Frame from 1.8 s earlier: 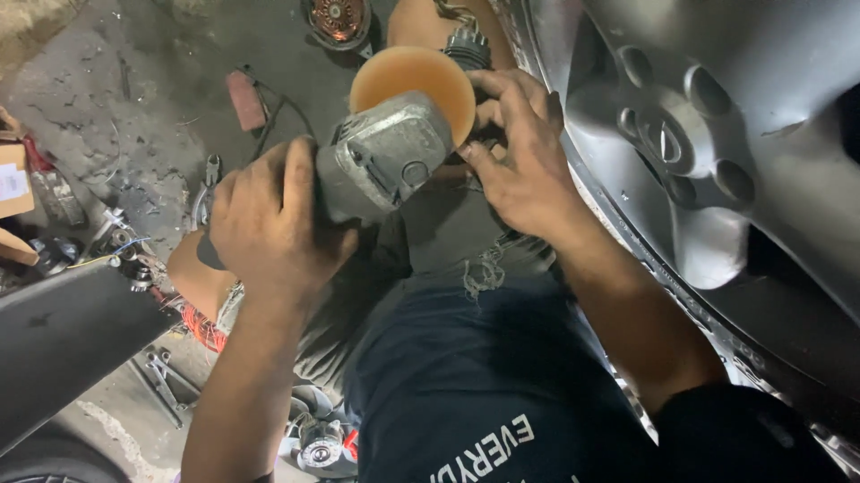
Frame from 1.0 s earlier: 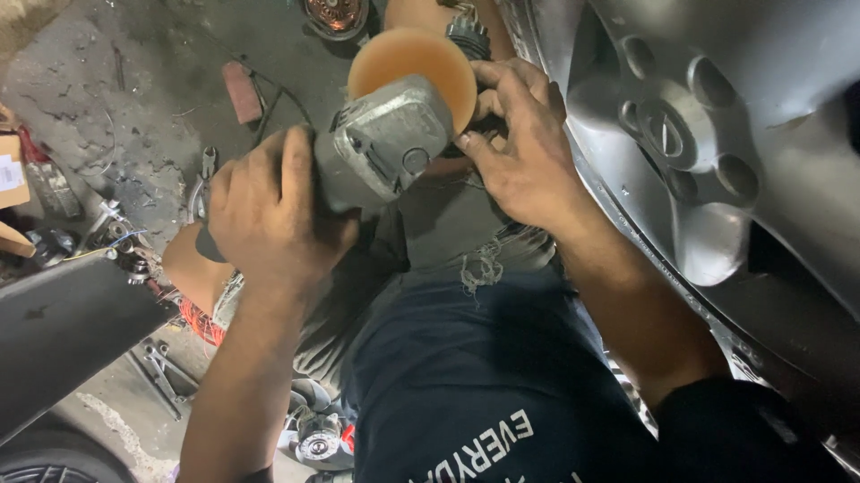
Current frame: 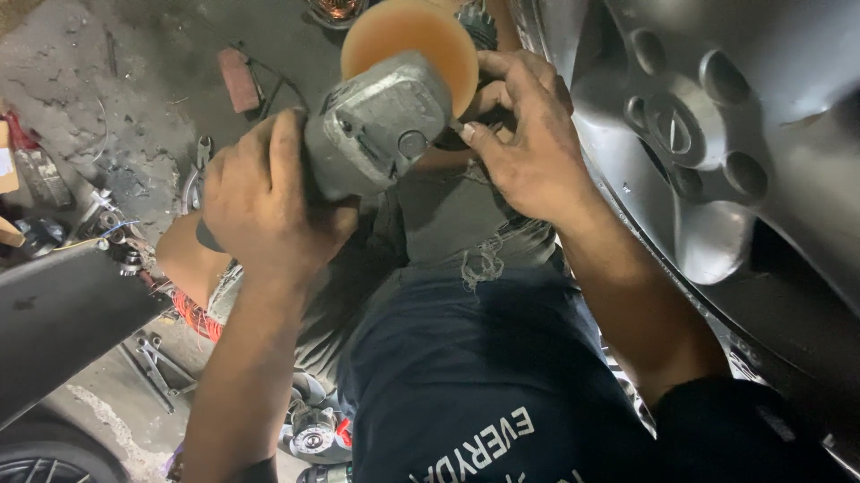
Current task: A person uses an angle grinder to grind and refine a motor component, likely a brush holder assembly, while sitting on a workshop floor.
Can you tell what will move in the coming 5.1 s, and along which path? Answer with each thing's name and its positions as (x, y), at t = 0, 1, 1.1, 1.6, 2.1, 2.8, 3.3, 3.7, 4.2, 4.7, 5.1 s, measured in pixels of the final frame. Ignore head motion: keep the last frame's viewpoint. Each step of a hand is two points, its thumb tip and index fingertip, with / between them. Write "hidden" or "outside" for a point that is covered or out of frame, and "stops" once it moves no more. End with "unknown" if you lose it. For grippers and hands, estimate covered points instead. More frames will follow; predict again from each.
angle grinder with orange disc: (339, 148) (349, 146) (352, 148) (348, 144) (358, 150) (308, 192) (332, 207) (368, 203) (387, 188) (398, 177) (410, 176)
round black motor brush holder assembly: (482, 94) (488, 96) (489, 96) (489, 95) (479, 95) (465, 94) (473, 87) (485, 87) (496, 86) stops
left hand: (348, 188)/(299, 109) (351, 186)/(307, 104) (353, 185)/(307, 104) (352, 181)/(303, 103) (359, 174)/(314, 106) (355, 230)/(288, 184) (372, 249)/(324, 189) (409, 250)/(368, 190) (441, 239)/(399, 197) (451, 233)/(413, 189) (453, 238)/(421, 194)
right hand: (474, 134)/(478, 65) (474, 134)/(477, 67) (474, 135)/(478, 63) (476, 135)/(478, 64) (466, 131)/(478, 66) (480, 148)/(460, 127) (472, 156)/(467, 133) (495, 153)/(467, 129) (494, 134)/(489, 119) (490, 129)/(503, 104) (494, 131)/(510, 102)

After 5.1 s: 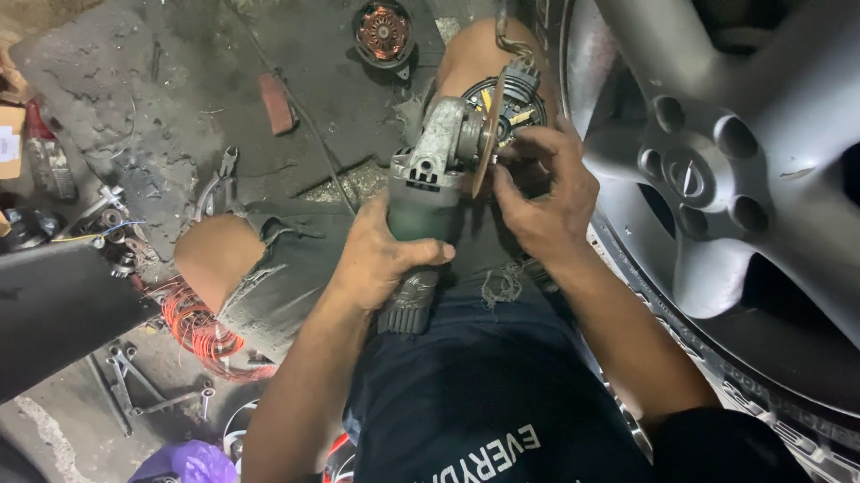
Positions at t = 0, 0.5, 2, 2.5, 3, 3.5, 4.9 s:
angle grinder with orange disc: (425, 201) (431, 202) (373, 193) (304, 200) (300, 202) (315, 207) (383, 163)
round black motor brush holder assembly: (505, 123) (502, 123) (496, 131) (494, 126) (495, 123) (495, 125) (489, 150)
left hand: (463, 259)/(433, 218) (475, 262)/(443, 219) (421, 258)/(392, 211) (338, 249)/(331, 201) (334, 249)/(323, 204) (364, 241)/(328, 220) (384, 206)/(341, 133)
right hand: (501, 165)/(517, 141) (501, 167)/(534, 138) (509, 159)/(532, 133) (534, 136)/(511, 79) (541, 147)/(549, 85) (521, 140)/(530, 104) (503, 162)/(525, 108)

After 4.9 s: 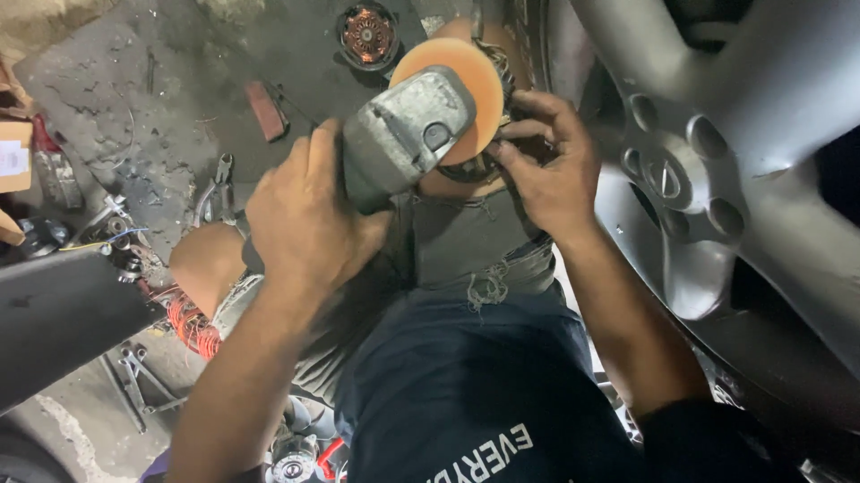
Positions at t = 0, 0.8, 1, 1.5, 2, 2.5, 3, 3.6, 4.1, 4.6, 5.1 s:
angle grinder with orange disc: (376, 154) (396, 138) (396, 138) (399, 136) (403, 133) (409, 137) (409, 134) (367, 111) (364, 190) (412, 197) (438, 186)
round black motor brush holder assembly: (484, 142) (461, 157) (461, 157) (462, 155) (465, 154) (465, 159) (466, 156) (464, 139) (483, 131) (485, 122) (488, 112)
left hand: (378, 198)/(334, 124) (369, 184)/(350, 103) (371, 180)/(351, 104) (369, 182)/(355, 100) (386, 180)/(361, 94) (391, 182)/(369, 96) (394, 176)/(365, 95) (361, 165)/(334, 80) (384, 245)/(352, 175) (455, 254)/(409, 197) (477, 251)/(445, 201)
right hand: (498, 155)/(520, 100) (485, 159)/(509, 110) (482, 155)/(490, 140) (481, 152)/(487, 146) (482, 154)/(513, 92) (484, 153)/(494, 129) (489, 154)/(499, 150) (493, 157)/(531, 85) (504, 154)/(504, 130) (512, 151)/(506, 147) (516, 150)/(540, 128)

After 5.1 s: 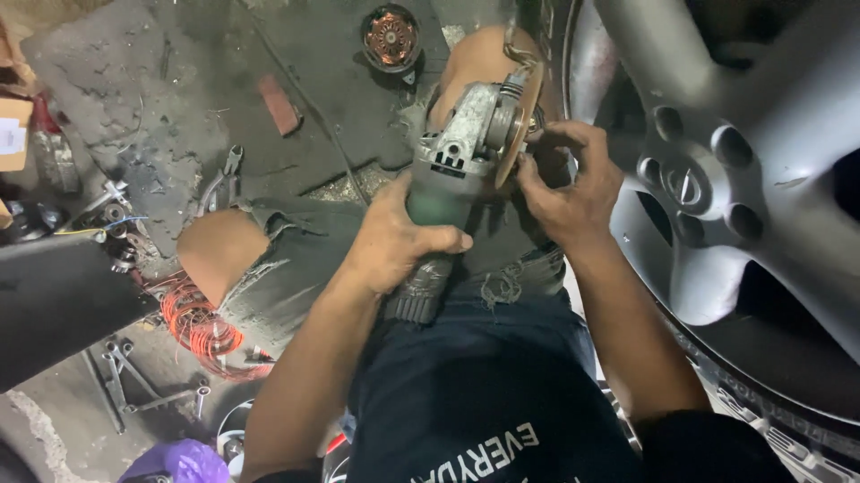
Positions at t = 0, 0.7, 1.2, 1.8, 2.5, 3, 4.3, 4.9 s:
angle grinder with orange disc: (447, 185) (449, 183) (450, 183) (448, 184) (405, 178) (450, 189) (455, 183) (339, 169)
round black motor brush holder assembly: (497, 114) (488, 113) (488, 114) (489, 116) (498, 132) (491, 119) (491, 114) (506, 134)
left hand: (484, 249)/(453, 201) (489, 243)/(449, 193) (483, 242)/(451, 198) (479, 237)/(454, 199) (445, 235)/(413, 200) (480, 246)/(450, 200) (484, 240)/(452, 195) (367, 206)/(364, 173)
right hand: (524, 152)/(548, 131) (526, 156)/(549, 135) (525, 157)/(549, 136) (522, 156)/(546, 136) (535, 149)/(554, 135) (529, 150)/(549, 138) (534, 154)/(554, 138) (396, 247)/(405, 202)

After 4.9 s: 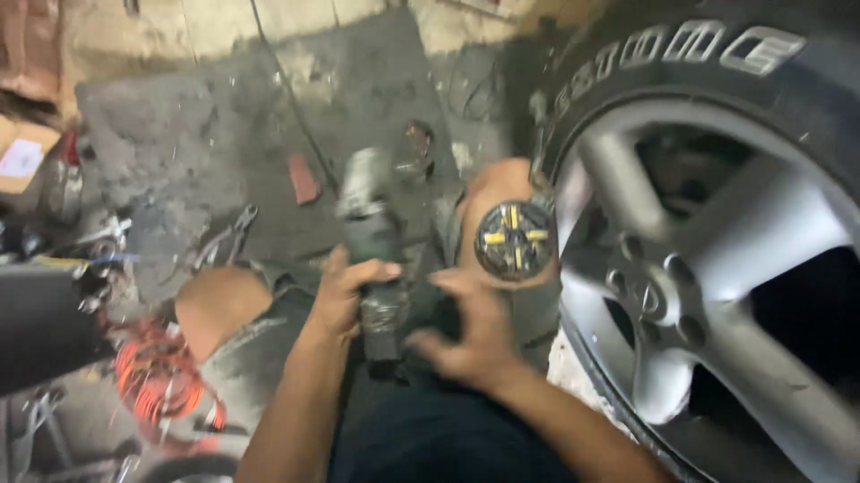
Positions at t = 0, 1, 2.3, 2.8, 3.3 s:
angle grinder with orange disc: (371, 244) (286, 221) (187, 112) hidden hidden
round black motor brush holder assembly: (515, 240) (515, 240) (519, 219) (508, 218) (508, 206)
left hand: (392, 282)/(389, 251) (296, 238)/(305, 217) (198, 128)/(200, 125) unknown
right hand: (424, 326)/(441, 288) (334, 295)/(317, 232) (409, 242)/(411, 201) (417, 220)/(431, 163) (419, 211)/(421, 150)

